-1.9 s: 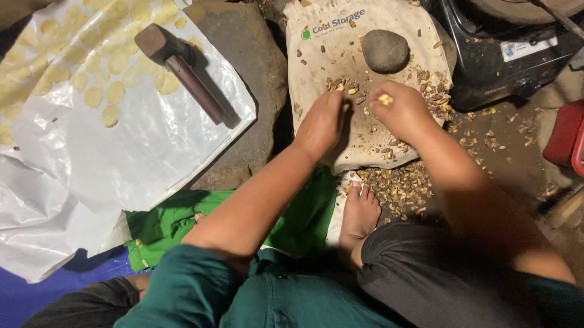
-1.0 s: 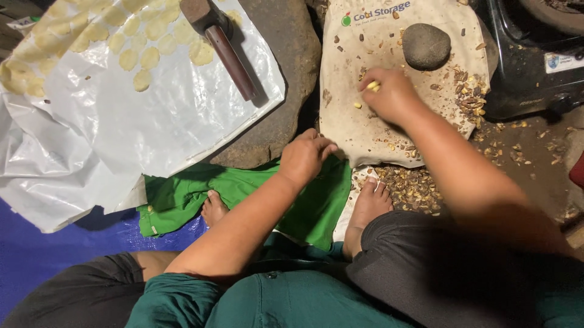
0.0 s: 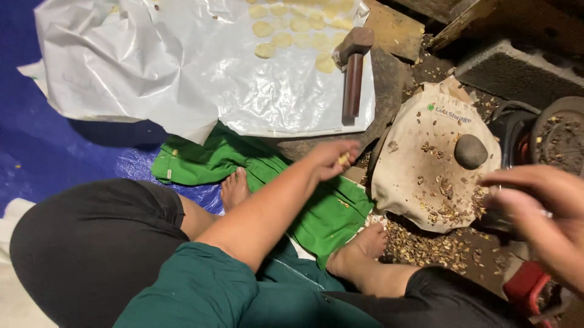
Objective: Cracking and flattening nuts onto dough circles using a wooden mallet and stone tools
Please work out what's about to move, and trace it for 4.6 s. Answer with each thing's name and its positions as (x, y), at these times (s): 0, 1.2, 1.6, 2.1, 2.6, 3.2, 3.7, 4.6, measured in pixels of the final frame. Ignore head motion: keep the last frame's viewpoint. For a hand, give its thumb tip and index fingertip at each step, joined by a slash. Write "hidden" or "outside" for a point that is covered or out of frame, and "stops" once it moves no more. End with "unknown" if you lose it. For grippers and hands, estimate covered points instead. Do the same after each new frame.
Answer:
wooden-handled mallet: (355, 64) (334, 24) (308, 44) (318, 25) (314, 41) (303, 43) (287, 41) outside
handful of pale peeled kernels: (344, 159) (291, 55) (288, 54) (285, 52) hidden hidden hidden hidden
left hand: (352, 144)/(358, 142) (295, 57)/(289, 54) (276, 59)/(273, 58) (286, 54)/(285, 37) (285, 71)/(276, 59) (269, 60)/(273, 58) (254, 51)/(250, 35) (267, 59)/(264, 57)
right hand: (504, 195)/(487, 179) (329, 32)/(333, 44) (299, 51)/(316, 57) (309, 33)/(322, 45) (306, 47)/(322, 58) (298, 51)/(316, 54) (282, 55)/(297, 58) (294, 6)/(299, 16)

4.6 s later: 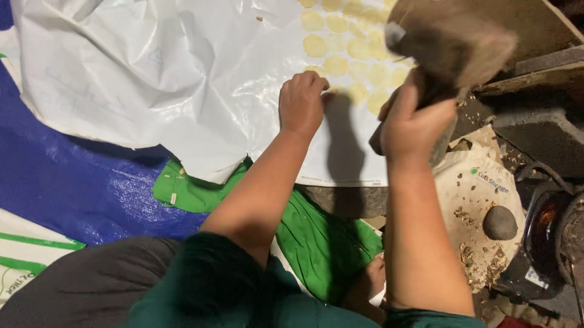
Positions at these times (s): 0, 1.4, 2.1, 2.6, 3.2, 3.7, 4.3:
wooden-handled mallet: (438, 68) (413, 176) (468, 172) (434, 137) (460, 127) (530, 152) (420, 140)
handful of pale peeled kernels: hidden hidden hidden hidden (389, 132) (402, 133) hidden
left hand: (326, 91)/(325, 89) (310, 115)/(312, 109) (421, 130)/(431, 119) (406, 144)/(401, 122) (390, 134)/(389, 129) (402, 136)/(401, 129) (378, 139)/(381, 135)
right hand: (408, 74)/(406, 83) (405, 176)/(418, 182) (452, 171)/(448, 184) (423, 141)/(430, 151) (444, 130)/(450, 142) (507, 148)/(494, 150) (411, 145)/(425, 149)

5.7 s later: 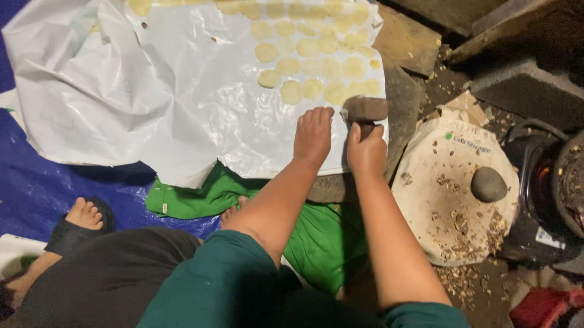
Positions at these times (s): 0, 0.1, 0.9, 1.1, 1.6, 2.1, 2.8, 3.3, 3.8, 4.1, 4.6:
wooden-handled mallet: (366, 120) (370, 121) (377, 126) (395, 126) (371, 119) (371, 109) (390, 122) stops
white plastic sheet with flattened yellow discs: (196, 82) (196, 82) (202, 78) (206, 68) (217, 65) (218, 57) stops
left hand: (331, 119)/(332, 114) (333, 120)/(334, 115) (238, 6)/(233, 6) outside (269, 7)/outside (296, 97)/(281, 61) (312, 151)/(287, 105) (308, 155)/(285, 106) stops
right hand: (354, 127)/(371, 133) (360, 125)/(375, 133) (364, 134)/(368, 139) (381, 138)/(388, 140) (359, 133)/(369, 137) (361, 124)/(384, 119) (513, 206)/(519, 202) (464, 235)/(467, 236) outside outside outside

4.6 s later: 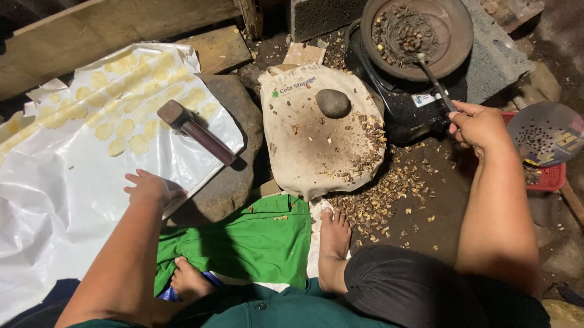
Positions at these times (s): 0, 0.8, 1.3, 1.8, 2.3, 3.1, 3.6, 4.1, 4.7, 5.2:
round grey stone: (333, 103) (333, 103) (333, 103) (333, 103) (333, 103) (333, 103) (333, 103) (333, 103) (333, 103) (354, 132)
wire skimmer with metal handle: (422, 60) (416, 59) (406, 65) (348, 117) (566, 179) (457, 189) stops
perforated spatula with wooden handle: (543, 138) (543, 138) (543, 138) (543, 138) (543, 138) (560, 108) (459, 47) (425, 46) (419, 64) (419, 64)
bunch of roasted brown nuts: (410, 40) (404, 40) (389, 40) (345, 94) (310, 136) (309, 133) (307, 135) (306, 136) (304, 132) (315, 131)
left hand: (186, 193)/(137, 171) (185, 195)/(137, 172) (302, 168)/(300, 147) (327, 143)/(289, 107) (321, 140)/(306, 112) (317, 144)/(319, 134) (318, 141)/(317, 127) (316, 145)/(316, 129) (316, 146)/(316, 135) (323, 140)/(319, 134)
right hand: (455, 116)/(452, 105) (452, 118)/(450, 108) (452, 144)/(451, 124) (410, 187)/(402, 166) (533, 208)/(537, 191) (508, 178)/(514, 178) (485, 94)/(484, 82) (440, 97)/(446, 85) (397, 95)/(402, 81) (343, 138)/(351, 118)

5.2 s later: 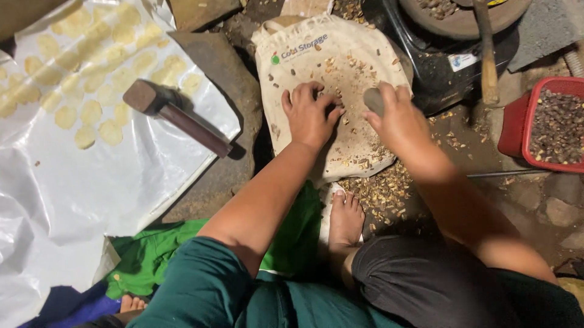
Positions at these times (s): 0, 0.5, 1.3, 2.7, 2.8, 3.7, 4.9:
round grey stone: (379, 102) (352, 102) (353, 95) (348, 101) (348, 108) (343, 98) (343, 89)
bunch of roasted brown nuts: (327, 97) (325, 101) hidden hidden hidden hidden (315, 103)
left hand: (341, 113)/(336, 105) (328, 107)/(326, 97) (327, 106)/(328, 95) (323, 105)/(321, 97) (330, 107)/(325, 102) (321, 109)/(318, 91) (324, 106)/(321, 95)
right hand: (367, 112)/(378, 85) (344, 110)/(348, 87) (350, 101)/(352, 78) (341, 111)/(347, 87) (345, 121)/(349, 95) (340, 109)/(335, 83) (338, 93)/(340, 69)

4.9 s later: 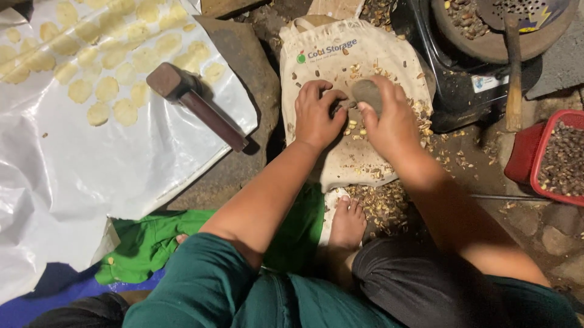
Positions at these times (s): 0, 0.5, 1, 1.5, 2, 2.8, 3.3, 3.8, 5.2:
round grey stone: (368, 97) (365, 99) (397, 89) stops
handful of pale peeled kernels: (353, 127) (353, 127) (353, 127) (359, 121) (366, 117) (359, 114) (360, 115) (374, 121) (344, 174)
left hand: (345, 111)/(343, 100) (345, 116)/(342, 103) (339, 111)/(339, 96) (347, 132)/(353, 131) (332, 101)/(329, 101) (333, 166)/(336, 165) (328, 165)/(335, 162) (315, 151)/(320, 148) (331, 179)/(336, 185)
right hand: (364, 101)/(370, 77) (362, 102)/(366, 85) (387, 111)/(388, 76) (365, 129)/(371, 124) (360, 124)/(363, 119) (359, 109)/(357, 109) (360, 120)/(364, 115) (368, 131)/(365, 127) (346, 178)/(342, 176)

